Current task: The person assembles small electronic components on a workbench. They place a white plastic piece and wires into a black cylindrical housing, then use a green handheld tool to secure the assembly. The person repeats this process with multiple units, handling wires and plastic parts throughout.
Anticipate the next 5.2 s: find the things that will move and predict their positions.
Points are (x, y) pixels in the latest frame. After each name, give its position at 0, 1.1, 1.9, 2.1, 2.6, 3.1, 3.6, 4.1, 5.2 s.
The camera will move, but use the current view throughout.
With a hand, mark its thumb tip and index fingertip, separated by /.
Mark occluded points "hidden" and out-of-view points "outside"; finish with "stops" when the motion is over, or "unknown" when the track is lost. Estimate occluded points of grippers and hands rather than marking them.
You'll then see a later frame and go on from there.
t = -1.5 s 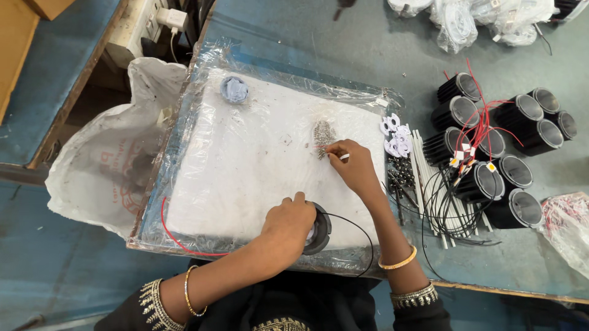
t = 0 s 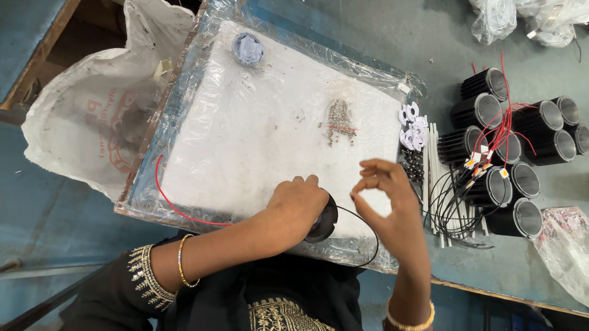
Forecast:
black cylindrical lamp housing: (322, 219) (322, 226) (324, 224) (324, 221) (326, 222) (327, 228) (329, 229) (330, 230) (310, 216)
green electric screwdriver: hidden hidden hidden hidden (489, 22) (447, 221) (439, 214) (439, 219) (464, 117)
left hand: (307, 217)/(311, 210) (309, 219)/(313, 207) (302, 225)/(310, 208) (301, 224)/(310, 209) (307, 221)/(313, 208) (310, 220)/(313, 210) (308, 224)/(312, 210) (309, 225)/(312, 211) (324, 164)/(329, 164)
right hand: (355, 198)/(359, 191) (317, 221)/(316, 207) (449, 82)/(458, 65) outside outside (493, 270)/(396, 215) (456, 257)/(382, 208) (466, 264)/(380, 208) (526, 148)/(438, 124)

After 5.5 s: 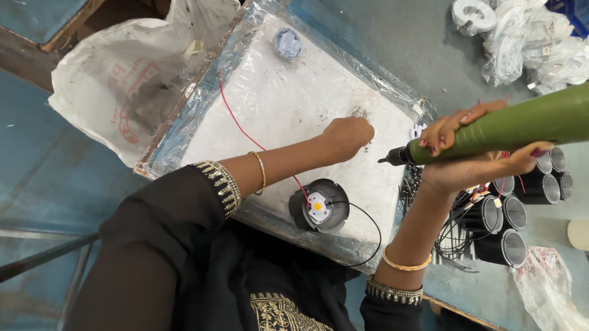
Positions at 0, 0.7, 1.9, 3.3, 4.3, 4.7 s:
green electric screwdriver: (506, 129) (556, 155) (560, 158) (476, 170) (421, 127) (465, 159)
left hand: (356, 139)/(361, 140) (362, 163)/(357, 158) (347, 200)/(360, 176) (313, 197)/(344, 163) (317, 225)/(320, 171) (317, 230)/(323, 176)
right hand: (555, 155)/(467, 135) outside/(490, 161) (588, 212)/(454, 171) (451, 214)/(380, 174) (423, 193)/(351, 167) (460, 221)/(384, 178)

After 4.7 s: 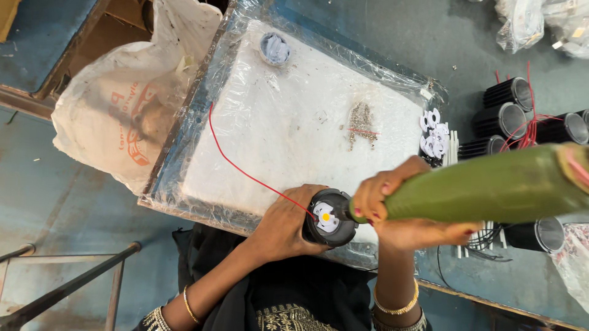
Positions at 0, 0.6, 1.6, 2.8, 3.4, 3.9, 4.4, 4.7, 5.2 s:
black cylindrical lamp housing: (329, 218) (330, 218) (329, 230) (335, 218) (322, 201) (324, 198) (328, 200) (334, 205) (346, 206)
green electric screwdriver: (474, 190) (474, 215) (479, 246) hidden hidden hidden hidden hidden hidden
black lead wire: (401, 247) (401, 247) (401, 247) (401, 247) (482, 245) (352, 232) (333, 265) (332, 256) (330, 235)
left hand: (328, 247)/(327, 190) (329, 248)/(328, 191) (326, 259)/(330, 202) (308, 227)/(319, 177) (307, 187)/(322, 159) (310, 188)/(323, 157) (319, 194)/(331, 158) (334, 216)/(341, 169) (327, 177)/(343, 151)
right hand: (480, 237)/(391, 191) (483, 261)/(399, 207) (394, 218)/(399, 211) (354, 224)/(353, 199) (498, 250)/(480, 235) (367, 242)/(353, 265) (351, 212)/(341, 236) (334, 205)/(323, 218) (365, 221)/(368, 186)

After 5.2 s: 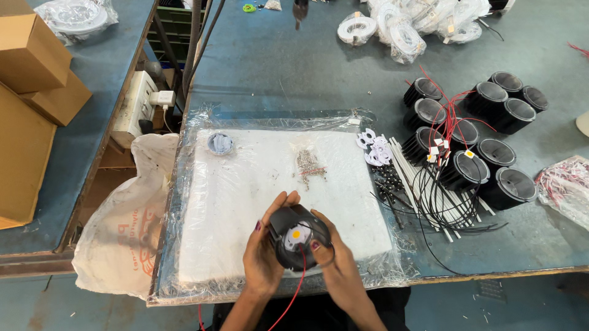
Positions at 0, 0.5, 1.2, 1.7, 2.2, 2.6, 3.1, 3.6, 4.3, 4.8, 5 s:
black cylindrical lamp housing: (296, 237) (316, 285) (302, 255) (296, 256) (292, 250) (293, 250) (293, 249) (292, 249) (293, 250) (303, 261) (308, 267)
red lead wire: (293, 299) (293, 299) (293, 299) (293, 299) (293, 299) (363, 285) (323, 266) (313, 252) (299, 258) (307, 322) (311, 328)
black lead wire: (272, 263) (229, 233) (223, 252) stops
left hand: (269, 222)/(283, 197) (147, 180)/(142, 161) (225, 246)/(232, 228) (290, 262)/(284, 231) (278, 249)/(278, 229) (278, 249)/(279, 229) (279, 248)/(280, 229) (277, 248)/(278, 229) (285, 257)/(280, 228) (306, 285)/(294, 237) (310, 298)/(304, 245)
right hand: (314, 243)/(312, 215) (345, 276)/(322, 251) (323, 250)/(309, 230) (294, 253)/(300, 228) (317, 265)/(303, 251) (355, 280)/(350, 275) (338, 283)/(332, 290) (325, 271)/(324, 274) (305, 274)/(307, 269) (312, 282)/(309, 283) (337, 266)/(329, 275)

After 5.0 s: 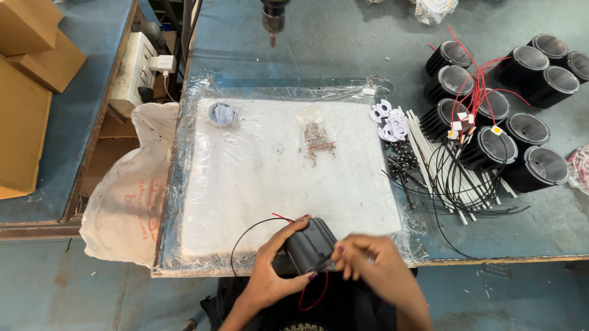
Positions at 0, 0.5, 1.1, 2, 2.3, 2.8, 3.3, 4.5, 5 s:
black cylindrical lamp housing: (310, 246) (321, 273) (307, 249) (308, 245) (311, 249) (314, 249) (314, 247) (311, 251) (314, 258)
red lead wire: (311, 306) (307, 226) (356, 211) (371, 227) (393, 212) (371, 223) (373, 220) (372, 225) (361, 201)
black lead wire: (243, 235) (243, 235) (243, 235) (243, 235) (243, 235) (243, 235) (243, 235) (243, 235) (289, 195)
left hand: (311, 277)/(306, 222) (298, 297)/(320, 242) (291, 240)/(303, 213) (303, 262)/(303, 208) (303, 261)/(309, 213) (298, 251)/(304, 215) (297, 241)/(301, 216) (299, 243)/(301, 222) (292, 263)/(299, 231)
right hand: (341, 245)/(332, 253) (312, 220)/(307, 224) (337, 205)/(322, 211) (343, 209)/(325, 215) (348, 209)/(331, 218) (342, 208)/(330, 218) (341, 206)/(331, 216) (339, 208)/(327, 218) (324, 204)/(316, 217)

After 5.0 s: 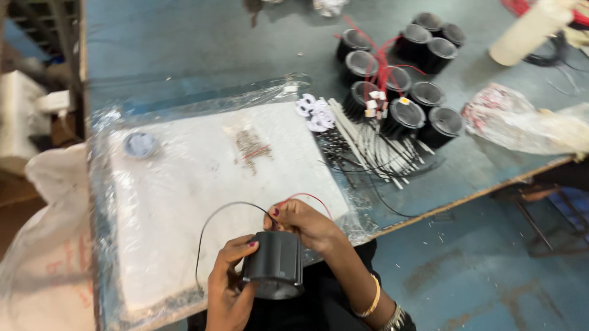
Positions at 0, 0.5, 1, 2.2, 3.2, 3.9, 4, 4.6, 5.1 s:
black cylindrical lamp housing: (274, 264) (262, 209) (266, 228) stops
white sleeve tube: hidden hidden hidden (396, 64) outside outside outside (459, 10) (446, 27)
red lead wire: (304, 195) (292, 155) (268, 171) (280, 181) (294, 155) (299, 152) (299, 150) (291, 142) (294, 152)
black lead wire: (214, 213) (229, 229) (247, 245) (329, 263) hidden hidden hidden hidden hidden
left hand: (255, 276)/(253, 243) (258, 238)/(259, 206) (268, 222)/(277, 215) (283, 175)/(296, 163) (290, 163)/(306, 150) (293, 163)/(309, 151) (293, 161)/(310, 151) (287, 153)/(301, 138) (293, 161)/(301, 143)
right hand: (271, 208)/(267, 223) (272, 208)/(265, 210) (336, 147)/(329, 137) (376, 105)/(373, 95) outside outside outside (340, 107)/(339, 89) (341, 113)/(340, 103)

